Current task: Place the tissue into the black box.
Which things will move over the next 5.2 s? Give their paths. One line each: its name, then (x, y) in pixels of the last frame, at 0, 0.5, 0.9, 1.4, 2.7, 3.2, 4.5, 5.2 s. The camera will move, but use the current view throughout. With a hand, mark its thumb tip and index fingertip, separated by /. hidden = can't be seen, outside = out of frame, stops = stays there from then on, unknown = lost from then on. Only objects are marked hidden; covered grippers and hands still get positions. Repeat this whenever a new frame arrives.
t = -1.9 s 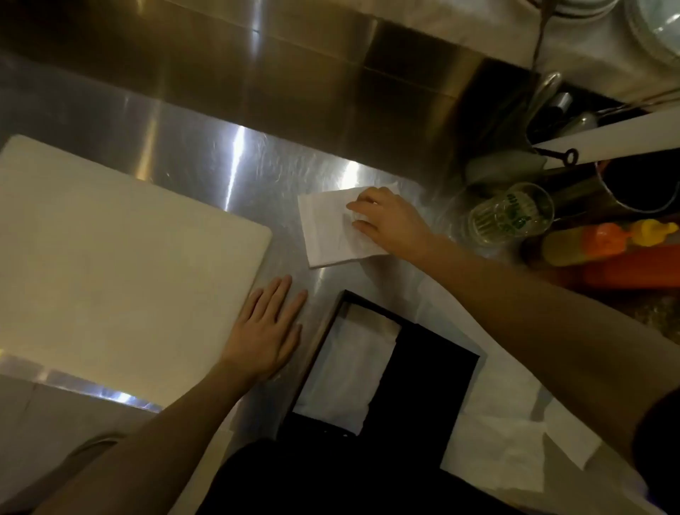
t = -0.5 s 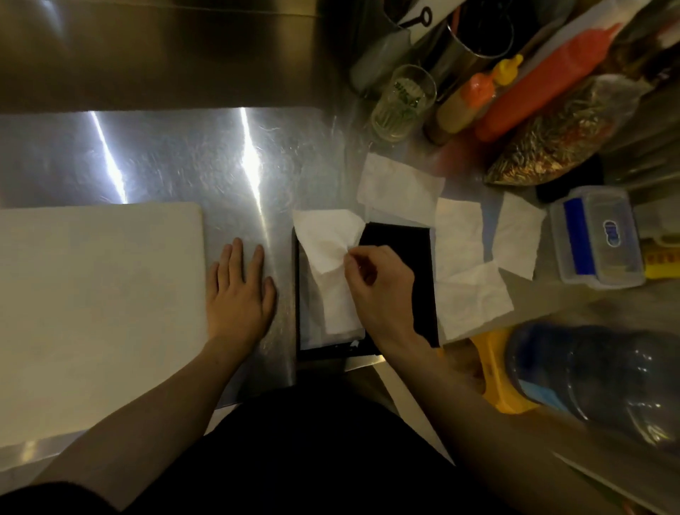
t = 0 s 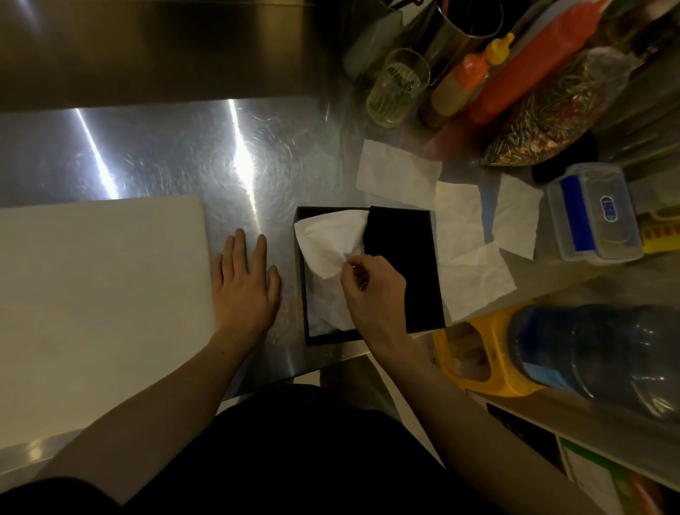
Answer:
white paper tissue: (397, 174) (397, 174) (397, 174) (397, 174) (397, 174) (392, 172) (339, 264) (333, 275)
right hand: (348, 265)/(349, 262) (331, 272)/(343, 260) (309, 277)/(316, 243) (306, 286)/(313, 248) (382, 187)/(384, 170) (403, 172)/(402, 167) (357, 256)/(356, 255) (321, 270)/(328, 240)

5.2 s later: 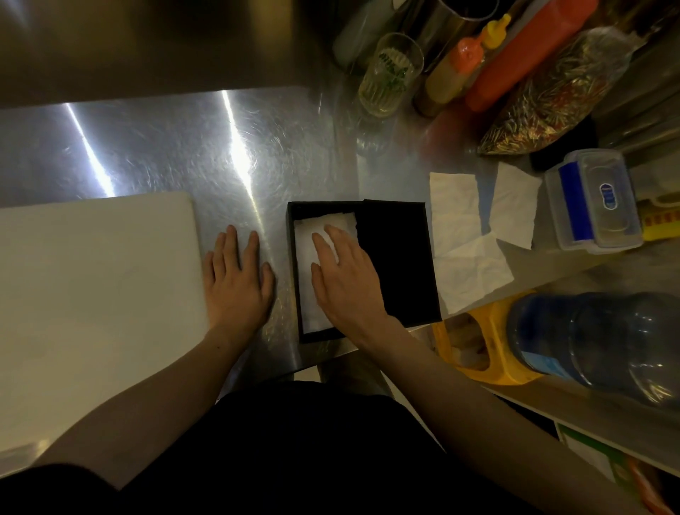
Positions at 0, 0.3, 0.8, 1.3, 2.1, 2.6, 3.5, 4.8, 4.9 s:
white paper tissue: (455, 212) (455, 212) (455, 212) (455, 212) (443, 210) (429, 171) (323, 260) (327, 268) (327, 270)
right hand: (314, 266)/(321, 235) (304, 273)/(314, 237) (305, 266)/(316, 227) (427, 204)/(436, 194) (457, 202)/(453, 206) (449, 174)/(446, 175) (334, 254)/(341, 249) (330, 226)/(337, 215) (331, 228)/(338, 217)

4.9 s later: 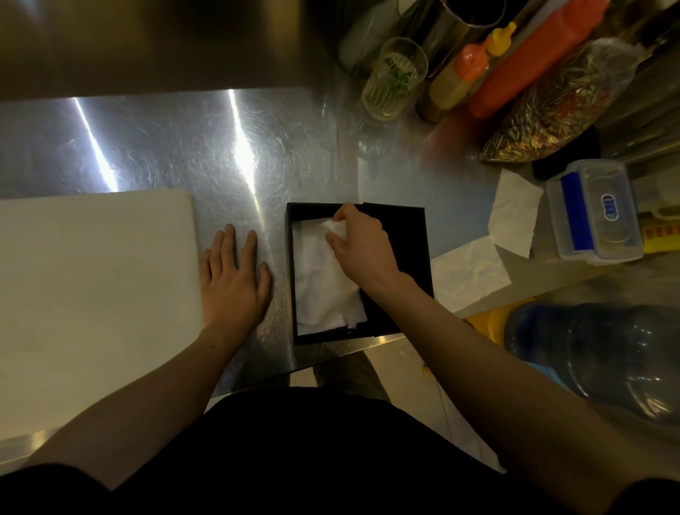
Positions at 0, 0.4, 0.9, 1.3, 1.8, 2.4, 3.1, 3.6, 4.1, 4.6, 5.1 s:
white paper tissue: (470, 274) (470, 274) (470, 274) (470, 274) (470, 274) (470, 274) (472, 269) (462, 259) (425, 230) (331, 267) (324, 268)
right hand: (330, 231)/(337, 219) (324, 239)/(329, 211) (324, 254)/(325, 250) (322, 255)/(316, 245) (301, 269)/(306, 235) (401, 235)/(406, 216) (468, 259)/(465, 277) (467, 257)/(465, 262) (416, 236)/(416, 239) (333, 269)/(338, 271) (329, 262)/(335, 274)

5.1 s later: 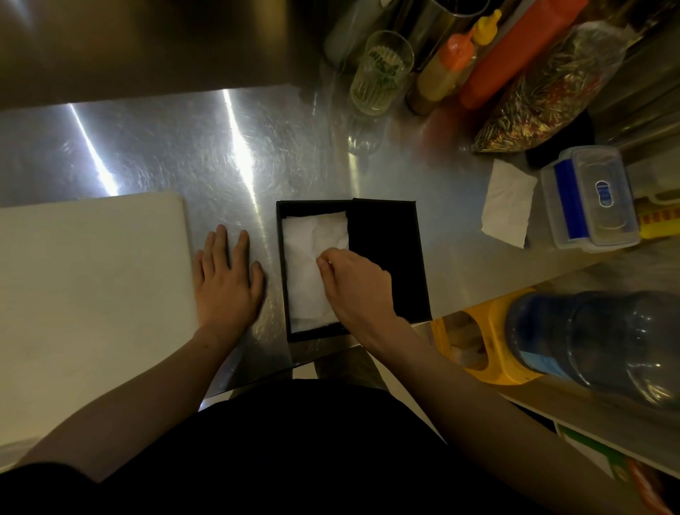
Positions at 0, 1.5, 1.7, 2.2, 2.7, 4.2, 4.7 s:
white paper tissue: (508, 203) (508, 203) (508, 203) (508, 203) (508, 203) (477, 208) (424, 200)
right hand: (319, 259)/(327, 271) (308, 256)/(310, 232) (295, 268)/(303, 230) (293, 273)/(304, 231) (416, 219)/(424, 197) (480, 208)/(477, 211) (436, 203)/(435, 202)

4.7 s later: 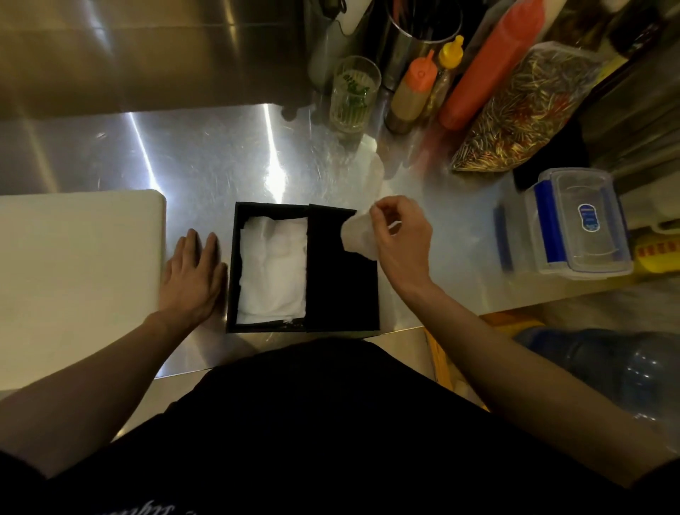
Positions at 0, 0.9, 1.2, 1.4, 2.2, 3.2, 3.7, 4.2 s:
white paper tissue: (364, 207) (268, 273) (267, 272) (271, 273) stops
left hand: (220, 263)/(209, 239) (219, 267)/(208, 236) (219, 267)/(209, 236) (219, 267)/(208, 235) (218, 268)/(207, 235) (220, 267)/(207, 234) (216, 269)/(209, 236) (194, 240)/(199, 220)
right hand: (377, 210)/(375, 210) (268, 259)/(281, 269) (270, 268)/(267, 253) (265, 280)/(267, 243) (251, 260)/(268, 225) (257, 284)/(268, 244) (248, 273)/(259, 238) (231, 245)/(240, 220)

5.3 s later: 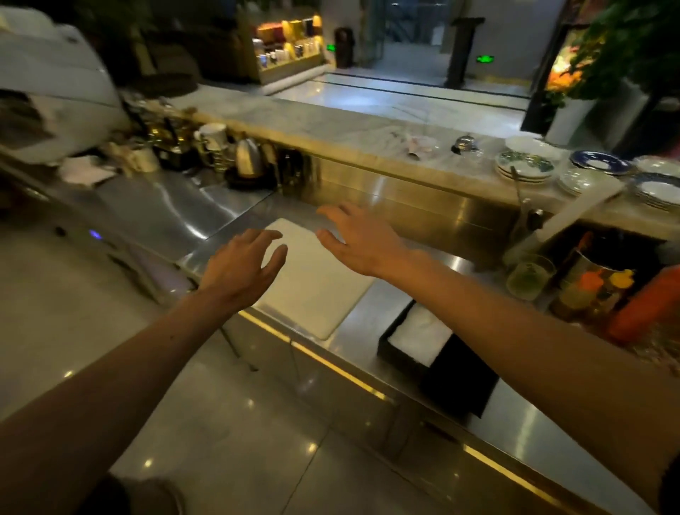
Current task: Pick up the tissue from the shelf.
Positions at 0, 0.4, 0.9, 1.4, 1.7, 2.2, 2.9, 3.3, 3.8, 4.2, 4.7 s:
left hand: (275, 248)/(271, 237) outside unknown
right hand: (310, 229)/(312, 208) outside unknown

